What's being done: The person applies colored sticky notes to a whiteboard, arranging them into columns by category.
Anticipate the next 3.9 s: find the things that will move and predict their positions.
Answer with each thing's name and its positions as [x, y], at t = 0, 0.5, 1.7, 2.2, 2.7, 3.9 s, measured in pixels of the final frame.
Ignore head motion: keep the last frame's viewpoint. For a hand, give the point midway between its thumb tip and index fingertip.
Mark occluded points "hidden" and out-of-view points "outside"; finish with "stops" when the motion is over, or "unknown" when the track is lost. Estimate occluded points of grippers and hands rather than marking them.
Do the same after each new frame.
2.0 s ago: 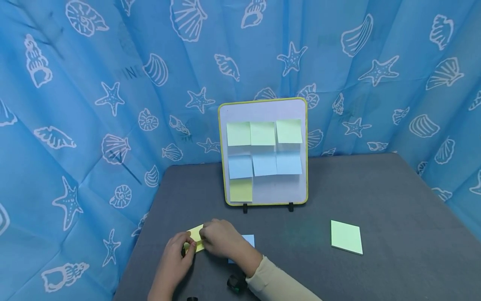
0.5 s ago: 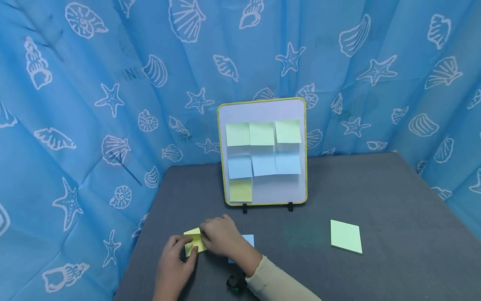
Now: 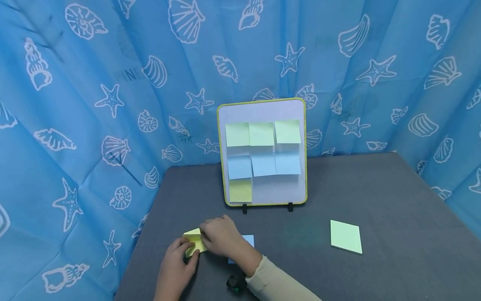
yellow sticky note: [194, 232] [193, 233] [194, 233] [194, 231] [199, 222] [209, 210]
right hand: [207, 237] [207, 236] [208, 233] [208, 231] [212, 224] [225, 214]

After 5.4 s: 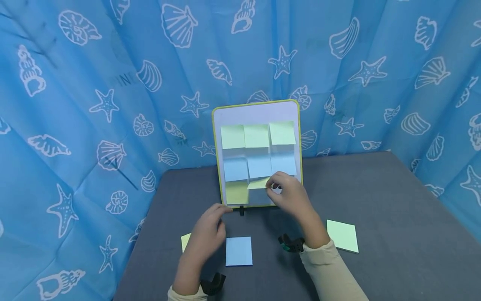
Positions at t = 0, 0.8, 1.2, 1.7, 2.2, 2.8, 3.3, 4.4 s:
left hand: [233, 215] [247, 188] [251, 188] [252, 189] [256, 193] stops

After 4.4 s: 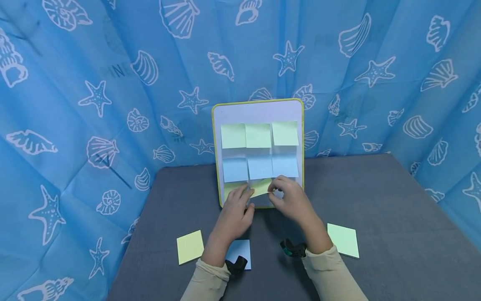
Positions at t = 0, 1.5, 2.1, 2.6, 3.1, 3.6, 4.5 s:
left hand: [259, 196] [257, 196] [263, 200] [264, 201] [263, 201] [264, 204] [263, 207]
right hand: [274, 193] [274, 199] [275, 201] [275, 203] [276, 203] [277, 202] [268, 200]

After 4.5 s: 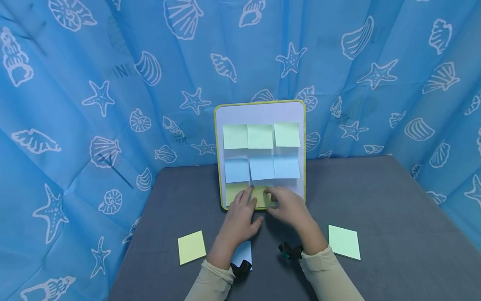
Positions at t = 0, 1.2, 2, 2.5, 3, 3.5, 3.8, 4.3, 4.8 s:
left hand: [264, 208] [257, 200] [260, 200] [260, 201] [261, 202] [261, 202] [263, 202] [263, 208] [229, 226]
right hand: [270, 201] [264, 197] [263, 198] [269, 198] [275, 196] [279, 195] [277, 195] [272, 199] [247, 210]

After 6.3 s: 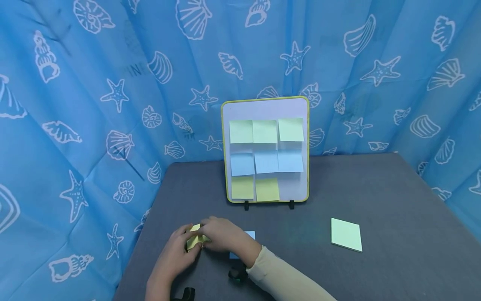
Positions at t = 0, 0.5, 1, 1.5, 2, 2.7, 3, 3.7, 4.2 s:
yellow sticky note: [196, 236] [196, 232] [194, 230] [195, 230] [196, 229] [196, 227] [196, 224] [199, 212] [208, 206]
left hand: [206, 239] [202, 239] [195, 239] [198, 245] [204, 245] stops
right hand: [203, 241] [206, 236] [207, 234] [207, 233] [207, 229] [207, 226] [208, 223] [213, 213] [224, 208]

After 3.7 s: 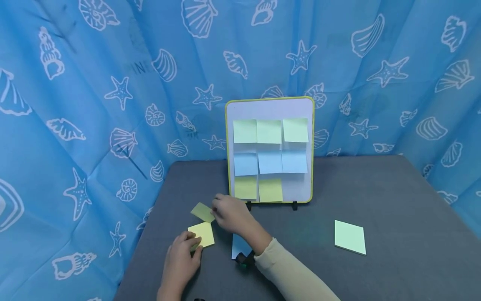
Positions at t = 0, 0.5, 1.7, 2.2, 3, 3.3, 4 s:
yellow sticky note: [203, 212] [213, 206] [291, 180] [296, 178] [295, 182] stops
left hand: [207, 245] [208, 245] [212, 240] [228, 226] [279, 197] [291, 191] [298, 192]
right hand: [216, 213] [227, 208] [305, 186] [311, 186] [309, 192] stops

